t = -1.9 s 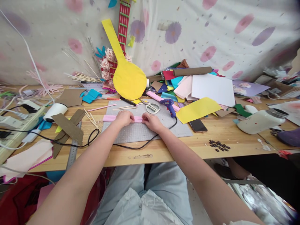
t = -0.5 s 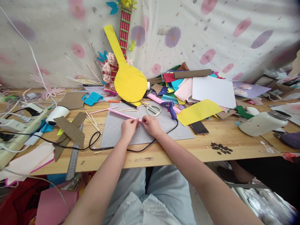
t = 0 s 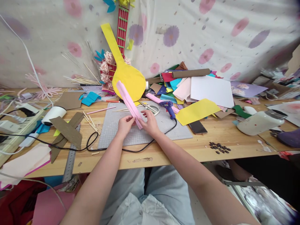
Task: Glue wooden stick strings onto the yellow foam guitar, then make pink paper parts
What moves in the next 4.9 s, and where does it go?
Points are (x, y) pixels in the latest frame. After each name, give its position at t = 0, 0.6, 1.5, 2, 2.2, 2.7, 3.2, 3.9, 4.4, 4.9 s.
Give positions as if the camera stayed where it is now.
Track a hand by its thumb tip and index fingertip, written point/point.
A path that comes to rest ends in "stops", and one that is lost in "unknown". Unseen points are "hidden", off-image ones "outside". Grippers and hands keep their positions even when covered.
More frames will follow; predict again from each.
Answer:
folded pink paper strip: (130, 104) (120, 102) (125, 101) (125, 102) (126, 104) (124, 107) (123, 108) (130, 112) stops
left hand: (137, 117)/(136, 118) (131, 115)/(131, 114) (133, 115)/(131, 115) (132, 115)/(130, 115) (130, 114)/(129, 114) (129, 114)/(127, 115) (125, 112)/(123, 114) (130, 114)/(129, 114) stops
right hand: (137, 119)/(139, 114) (134, 115)/(134, 114) (131, 121)/(133, 115) (131, 123)/(135, 116) (131, 124)/(136, 117) (131, 124)/(134, 117) (131, 125)/(135, 118) (126, 111)/(129, 108) stops

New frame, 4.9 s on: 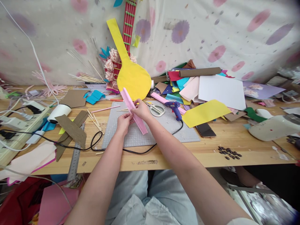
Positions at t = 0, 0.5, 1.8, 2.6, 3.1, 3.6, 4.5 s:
folded pink paper strip: (134, 111) (131, 111) (130, 110) (123, 108) stops
white-handled scissors: (155, 109) (155, 109) (155, 109) (150, 108) (143, 118) (141, 118) (139, 117)
left hand: (134, 114)/(133, 114) (132, 113)/(130, 114) (129, 114)/(129, 113) (124, 112)/(122, 112) (126, 113)/(125, 113) stops
right hand: (133, 110)/(134, 105) (129, 110)/(131, 106) (139, 104)/(139, 105) (152, 114)/(153, 112) (142, 123)/(147, 116) (141, 123)/(147, 115) (138, 123)/(143, 115)

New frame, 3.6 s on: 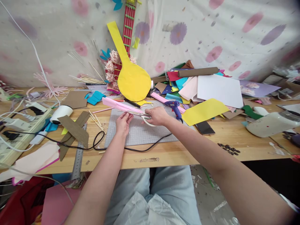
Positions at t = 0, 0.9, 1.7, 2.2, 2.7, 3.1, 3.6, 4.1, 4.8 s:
folded pink paper strip: (123, 107) (123, 107) (123, 106) (127, 111) (128, 108) (126, 109) (127, 107) (134, 114) (124, 113)
white-handled scissors: (143, 116) (141, 116) (138, 115) (146, 115) (150, 114) (155, 111) (159, 114) stops
left hand: (129, 113)/(128, 113) (129, 113)/(128, 112) (131, 113)/(130, 112) (126, 112)/(125, 113) (130, 112)/(128, 112) (129, 113)/(126, 113) (133, 114)/(131, 113) (133, 115)/(132, 113) (125, 109)/(124, 109)
right hand: (142, 122)/(148, 115) (139, 122)/(144, 114) (137, 120)/(143, 114) (144, 120)/(150, 117) (148, 116)/(153, 115) (155, 113)/(160, 110) (128, 113)/(130, 104) (132, 104)/(132, 104) (158, 117)/(161, 117)

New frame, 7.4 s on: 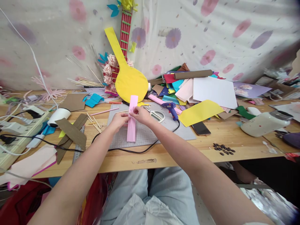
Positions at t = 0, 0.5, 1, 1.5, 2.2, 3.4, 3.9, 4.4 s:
folded pink paper strip: (132, 119) (129, 118) (119, 110) (120, 113) (121, 110) (134, 119) stops
blue hot glue gun: (171, 108) (171, 108) (171, 108) (171, 108) (171, 108) (150, 110) stops
left hand: (131, 118)/(131, 117) (128, 117)/(127, 116) (127, 115)/(125, 116) (121, 115)/(121, 116) (127, 117)/(127, 117) (130, 121)/(131, 117) stops
right hand: (131, 113)/(134, 113) (142, 99)/(144, 98) (131, 122)/(134, 113) (134, 121)/(135, 116) (138, 117)/(141, 114) (147, 113)/(149, 114) stops

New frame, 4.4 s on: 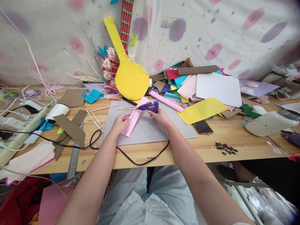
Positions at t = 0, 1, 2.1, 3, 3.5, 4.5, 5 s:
folded pink paper strip: (134, 117) (134, 117) (124, 108) (120, 106) (121, 108) (123, 110) (121, 107)
blue hot glue gun: (150, 108) (148, 109) (173, 104) stops
left hand: (131, 119)/(131, 115) (131, 119)/(132, 115) (125, 114)/(122, 110) (128, 114)/(126, 113) (126, 114)/(125, 114) (119, 111)/(124, 114) (130, 115)/(129, 116)
right hand: (148, 111)/(151, 113) (145, 113)/(150, 115) (169, 104)/(176, 101) (133, 119)/(135, 115) (134, 121)/(136, 118) (135, 123)/(137, 119) (133, 121)/(135, 118)

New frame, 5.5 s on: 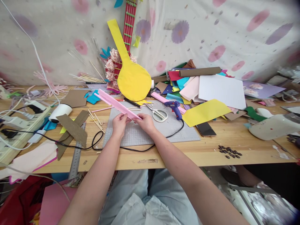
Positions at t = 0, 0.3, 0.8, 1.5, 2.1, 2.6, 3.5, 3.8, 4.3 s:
folded pink paper strip: (118, 106) (120, 105) (121, 106) (120, 106) (123, 105) (122, 104) (120, 107) (113, 107) (110, 105)
left hand: (128, 114)/(128, 115) (128, 114)/(128, 114) (127, 114)/(127, 114) (127, 113)/(125, 115) (130, 114)/(128, 115) (130, 115)/(129, 116) (127, 113)/(126, 115) (122, 112)/(121, 114) (121, 111)/(120, 113)
right hand: (134, 118)/(133, 119) (133, 119)/(132, 119) (132, 120)/(132, 120) (133, 120)/(132, 121) (133, 121)/(133, 120) (132, 120)/(133, 117) (142, 111)/(142, 111) (155, 116)/(157, 113) (159, 117)/(162, 114)

